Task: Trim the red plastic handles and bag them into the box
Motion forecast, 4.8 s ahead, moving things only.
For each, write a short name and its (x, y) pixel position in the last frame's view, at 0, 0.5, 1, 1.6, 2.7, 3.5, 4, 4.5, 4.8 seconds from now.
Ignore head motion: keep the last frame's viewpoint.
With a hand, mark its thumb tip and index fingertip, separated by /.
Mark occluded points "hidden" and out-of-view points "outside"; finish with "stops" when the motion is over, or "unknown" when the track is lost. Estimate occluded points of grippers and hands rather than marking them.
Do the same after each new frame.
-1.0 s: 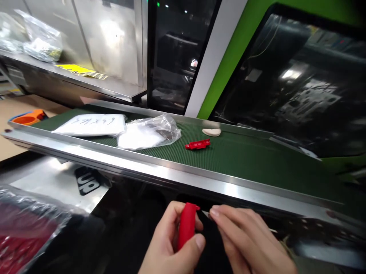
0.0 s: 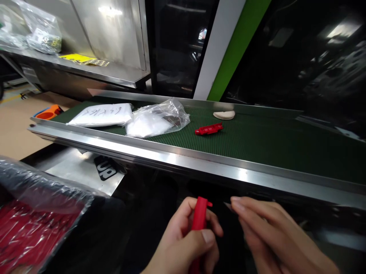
red plastic handle: (198, 227) (200, 229) (197, 247) (202, 253) (255, 137) (229, 147) stops
red plastic handle: (209, 129) (209, 129) (209, 129) (209, 129) (209, 129) (216, 109) (188, 230) (178, 254) (179, 258)
cream-handled trimming knife: (230, 206) (221, 212) hidden hidden hidden hidden (224, 210) (194, 210) (190, 213)
left hand: (217, 231)/(215, 224) (208, 234)/(213, 225) (201, 231)/(218, 235) (200, 229)/(220, 235) (253, 145)/(260, 130) (220, 120)/(217, 118) (182, 194)/(198, 192) (178, 214)/(190, 219) (178, 220)/(190, 222)
right hand: (249, 222)/(235, 209) (239, 230)/(222, 216) (245, 231)/(230, 217) (243, 239)/(225, 222) unknown

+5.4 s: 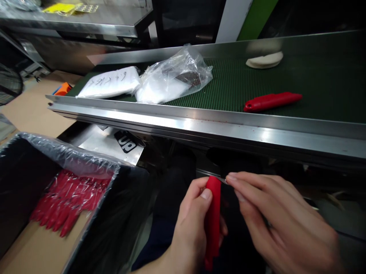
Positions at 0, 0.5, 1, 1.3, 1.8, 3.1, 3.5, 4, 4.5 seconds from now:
red plastic handle: (212, 221) (211, 217) (207, 200) (204, 189) (209, 203) (205, 205) (205, 198) (205, 195) (212, 217)
cream-handled trimming knife: (225, 182) (223, 190) (239, 216) (238, 223) (239, 187) (247, 184) (244, 189) (241, 199) (243, 182)
left hand: (205, 186)/(218, 189) (205, 183)/(217, 187) (203, 169)/(215, 167) (199, 158)/(211, 156) (230, 190)/(219, 178) (204, 171)/(213, 169) (202, 166)/(211, 162) (199, 164)/(210, 161) (234, 199)/(227, 185)
right hand: (245, 197)/(230, 185) (243, 205)/(226, 192) (243, 228)/(222, 215) (242, 235)/(220, 224) (260, 207)/(245, 192) (261, 202)/(250, 190) (257, 206)/(247, 196) (257, 220)/(244, 207) (260, 204)/(249, 189)

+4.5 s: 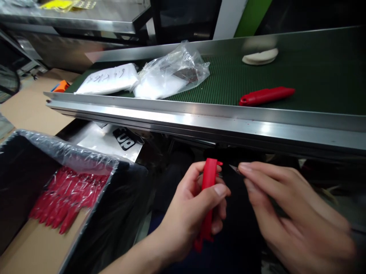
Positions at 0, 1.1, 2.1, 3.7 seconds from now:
red plastic handle: (207, 202) (224, 230) (213, 254) (186, 176)
cream-handled trimming knife: (237, 170) (250, 166) (298, 175) hidden
left hand: (228, 185)/(221, 173) (233, 211)/(261, 209) (222, 218)/(270, 259) (175, 150)/(196, 146)
right hand: (252, 190)/(242, 175) (274, 187)/(264, 172) (278, 185)/(276, 170) unknown

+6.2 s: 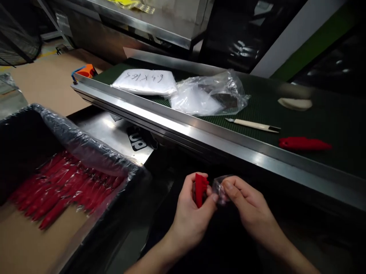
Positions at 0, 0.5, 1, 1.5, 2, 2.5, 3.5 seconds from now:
red plastic handle: (200, 190) (225, 198) (241, 203) (257, 209) (242, 216) (233, 210) (206, 199)
small clear plastic bag: (220, 190) (222, 195) (224, 199) (224, 201) (224, 204) (222, 203) (204, 198)
left hand: (220, 193)/(208, 179) (218, 210)/(221, 181) (214, 192)/(214, 196) (212, 191)/(212, 195) (211, 189)/(212, 194) (212, 194)/(212, 199) (193, 204)/(197, 205)
right hand: (224, 185)/(220, 198) (231, 203)/(228, 196) unknown

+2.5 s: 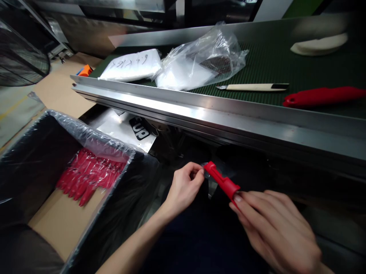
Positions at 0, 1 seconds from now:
red plastic handle: (222, 182) (201, 176)
small clear plastic bag: (215, 177) (199, 174)
left hand: (203, 169)/(205, 175) (189, 181)/(193, 182)
right hand: (241, 209)/(236, 204) (214, 193)/(210, 187)

